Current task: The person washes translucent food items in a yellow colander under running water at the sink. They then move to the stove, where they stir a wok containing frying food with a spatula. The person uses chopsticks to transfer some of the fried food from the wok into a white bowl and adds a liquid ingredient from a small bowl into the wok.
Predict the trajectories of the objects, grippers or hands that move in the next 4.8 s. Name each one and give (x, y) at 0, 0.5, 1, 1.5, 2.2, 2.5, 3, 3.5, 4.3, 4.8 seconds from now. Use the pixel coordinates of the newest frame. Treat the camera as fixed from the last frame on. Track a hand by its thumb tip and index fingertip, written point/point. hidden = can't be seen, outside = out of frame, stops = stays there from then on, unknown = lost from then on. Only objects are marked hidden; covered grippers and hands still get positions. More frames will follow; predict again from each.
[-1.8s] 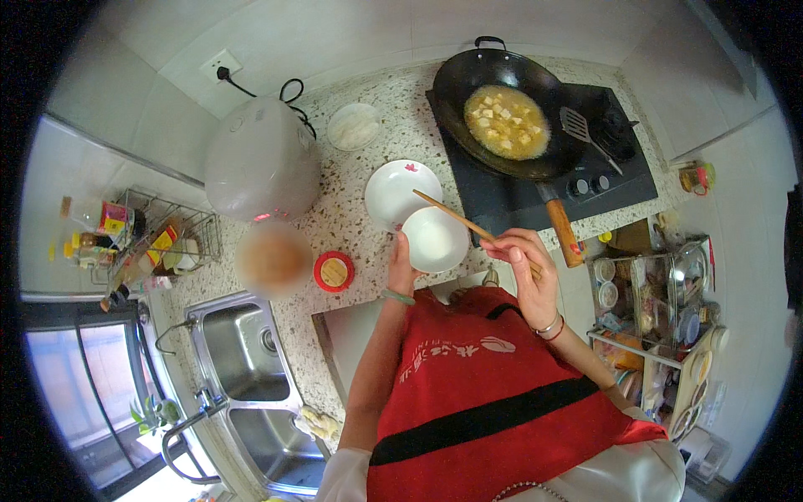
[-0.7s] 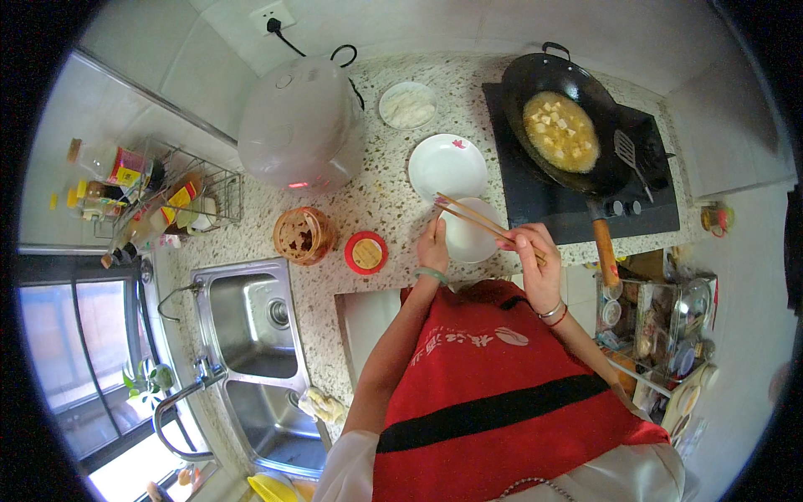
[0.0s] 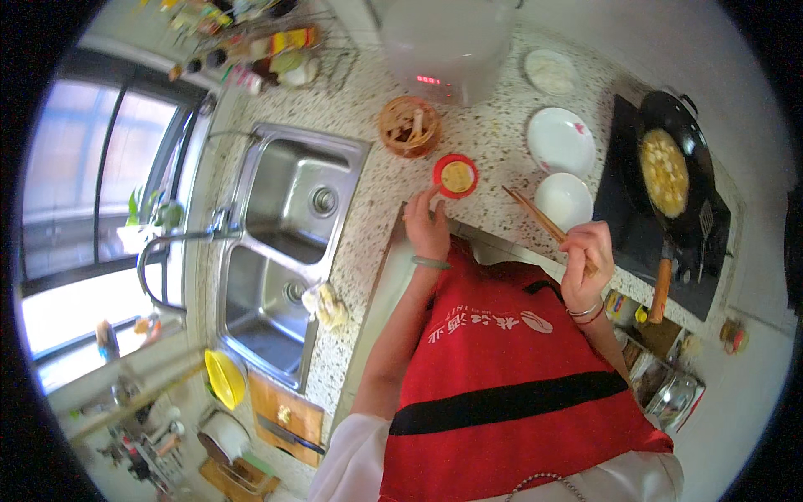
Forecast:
pair of wooden chopsticks: (548, 226) (483, 231) (577, 208) (601, 208) (578, 211) (573, 213) (596, 234) (563, 224) (585, 248) (649, 289)
pale yellow dishcloth: (325, 305) (314, 304) (501, 151) (502, 126) (524, 154) (524, 154) (514, 155) (468, 217) (367, 240) (367, 240)
red jar lid with yellow center: (455, 176) (455, 176) (455, 176) (455, 176) (455, 176) (417, 181) stops
left hand: (440, 201)/(437, 189) (333, 293)/(323, 281) (502, 156)/(489, 130) (504, 146)/(497, 122) (491, 191)/(500, 166) (440, 197)/(455, 174) (501, 177)/(513, 155) (450, 229)/(465, 212) (492, 221)/(490, 203) (532, 214)/(528, 195)
right hand: (573, 237)/(568, 241) (504, 246)/(504, 242) (595, 233)/(589, 229) (618, 235)/(610, 232) (603, 235)/(593, 233) (594, 235)/(586, 235) (616, 260)/(606, 256) (591, 244)/(578, 243) (603, 270)/(595, 261) (657, 324)/(655, 312)

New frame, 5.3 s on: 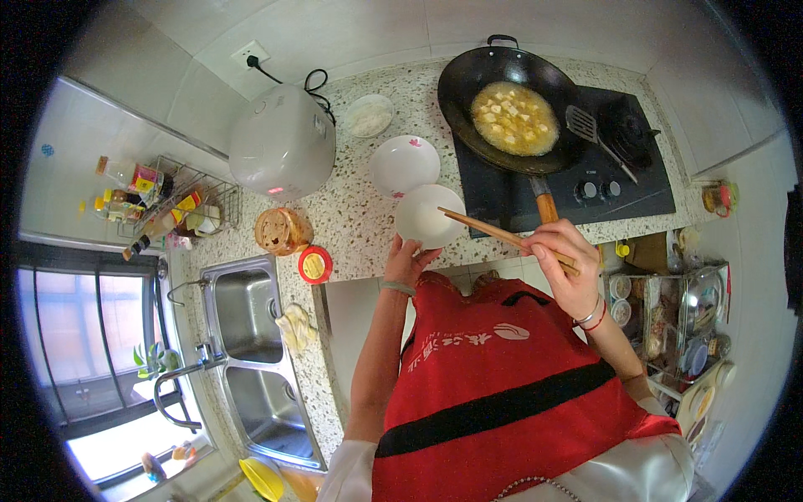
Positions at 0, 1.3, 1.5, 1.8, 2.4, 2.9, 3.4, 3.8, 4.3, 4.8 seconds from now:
small white bowl: (430, 216) (455, 180) (461, 182) (465, 188) (459, 193) (455, 194) (434, 211) (428, 220) (424, 221) (421, 217)
pair of wooden chopsticks: (507, 237) (516, 221) (526, 205) (515, 216) (536, 220) (518, 228) (486, 245) (471, 243) (448, 236) (425, 211)
left hand: (417, 241)/(412, 221) (432, 210)/(426, 188) (435, 212)/(430, 190) (439, 218)/(434, 195) (439, 222)/(428, 198) (438, 224)/(428, 201) (422, 240)/(418, 219) (421, 245)/(417, 229) (420, 243)/(415, 231) (413, 232)/(408, 225)
right hand: (535, 248)/(531, 243) (538, 230)/(535, 225) (541, 222)/(538, 217) (538, 234)/(535, 227) (555, 233)/(555, 227) (542, 244)/(539, 237) (502, 258)/(503, 251) (488, 251)/(488, 245) (468, 251)/(467, 243) (441, 253)/(435, 244)

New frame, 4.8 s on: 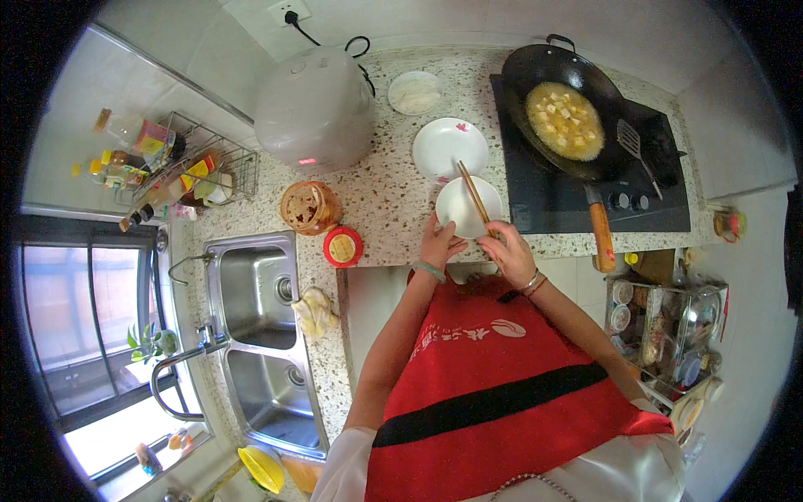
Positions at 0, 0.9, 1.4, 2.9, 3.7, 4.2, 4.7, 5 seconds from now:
pair of wooden chopsticks: (478, 203) (461, 204) stops
pink plastic packet with green zip strip: (183, 213) (183, 213) (183, 213) (178, 203) (168, 280) (269, 281) (499, 290) (531, 284)
left hand: (453, 221)/(443, 213) (451, 234)/(443, 228) (405, 243)/(408, 235) (208, 277)/(208, 263) (222, 284)/(241, 268) (312, 254)/(324, 241) (474, 274)/(484, 267) (490, 257)/(496, 247)
right hand: (485, 247)/(482, 238) (498, 250)/(475, 231) (442, 275)/(433, 273) (190, 208)/(181, 204) (209, 263)/(199, 259) (332, 280)/(315, 243) (500, 300)/(498, 285) (538, 293)/(523, 290)

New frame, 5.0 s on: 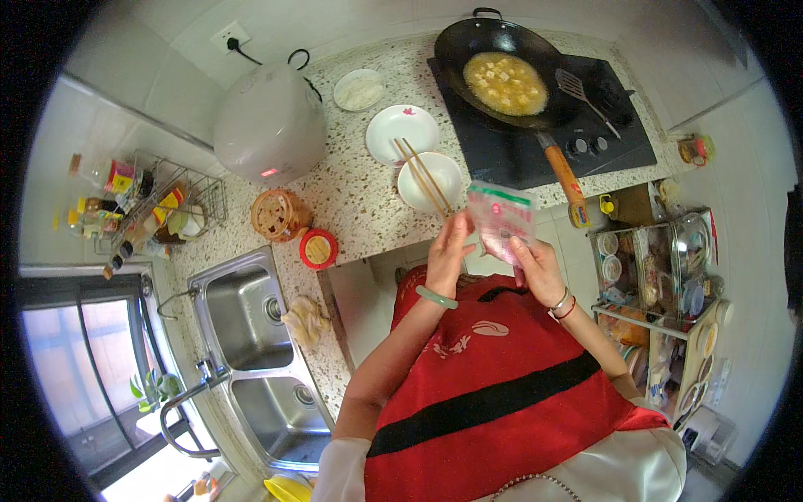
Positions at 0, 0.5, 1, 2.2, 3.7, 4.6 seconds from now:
pink plastic packet with green zip strip: (501, 223) (475, 212) (439, 211) (459, 217) (520, 215) (447, 201)
left hand: (459, 218)/(464, 210) (411, 176)/(459, 167) (389, 170)/(444, 153) (390, 164)/(447, 146) (400, 127)/(433, 124) (445, 230)/(415, 188)
right hand: (514, 241)/(500, 244) (501, 228)/(488, 228) (483, 231)/(477, 228) (492, 231)/(484, 245) (539, 231)/(522, 255) (462, 231)/(458, 181)

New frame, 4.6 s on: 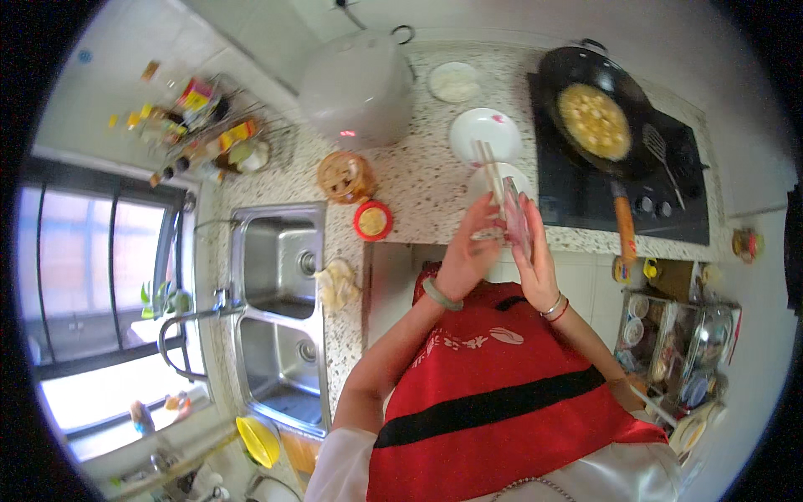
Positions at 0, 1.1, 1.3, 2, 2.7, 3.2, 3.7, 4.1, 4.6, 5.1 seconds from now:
pair of wooden chopsticks: (493, 182) (493, 182) (493, 182) (493, 182) (493, 182) (493, 182) (493, 182) (492, 188) (499, 199) (515, 220)
pink plastic packet with green zip strip: (516, 218) (219, 204) (220, 189) (220, 171) stops
left hand: (503, 244)/(487, 195) (231, 212)/(235, 207) (232, 196)/(226, 191) (223, 174)/(225, 173) (218, 185)/(220, 190) (295, 237)/(306, 232) (451, 236)/(457, 235) (501, 225)/(504, 227) (512, 241)/(514, 236) (519, 258)/(523, 260)
right hand: (518, 250)/(530, 202) (244, 227)/(247, 226) (247, 224)/(251, 227) (267, 214)/(270, 219) (273, 204)/(274, 211) (306, 223)/(302, 228) (520, 230)/(531, 227) (508, 227)/(501, 233) (520, 248)/(515, 230) (522, 253)/(510, 238)

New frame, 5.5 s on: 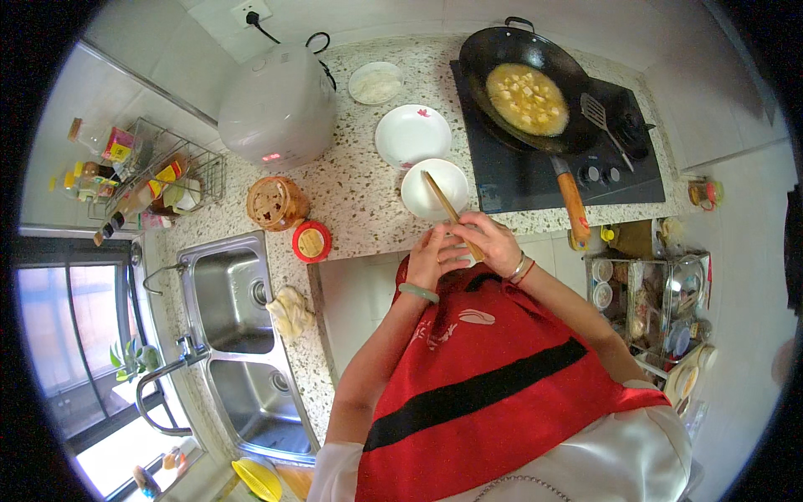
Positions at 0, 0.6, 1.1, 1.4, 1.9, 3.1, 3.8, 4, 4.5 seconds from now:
pair of wooden chopsticks: (452, 215) (454, 214) (470, 222) (488, 232) (503, 226) (502, 251) (493, 238) (491, 222) (488, 208)
left hand: (437, 224)/(451, 229) (454, 220)/(466, 220) (463, 217)/(475, 216) (480, 226)/(490, 223) (507, 226)/(515, 219) (513, 267)/(520, 257) (489, 239)/(502, 235) (440, 224)/(429, 223) (430, 216)/(417, 199)
right hand: (468, 241)/(454, 228) (477, 257)/(463, 233) (586, 202)/(584, 205) (578, 165)/(588, 168) (581, 164)/(589, 166) (593, 162)/(600, 163) (512, 271)/(510, 259) (499, 239)/(499, 230) (494, 222)/(494, 214)

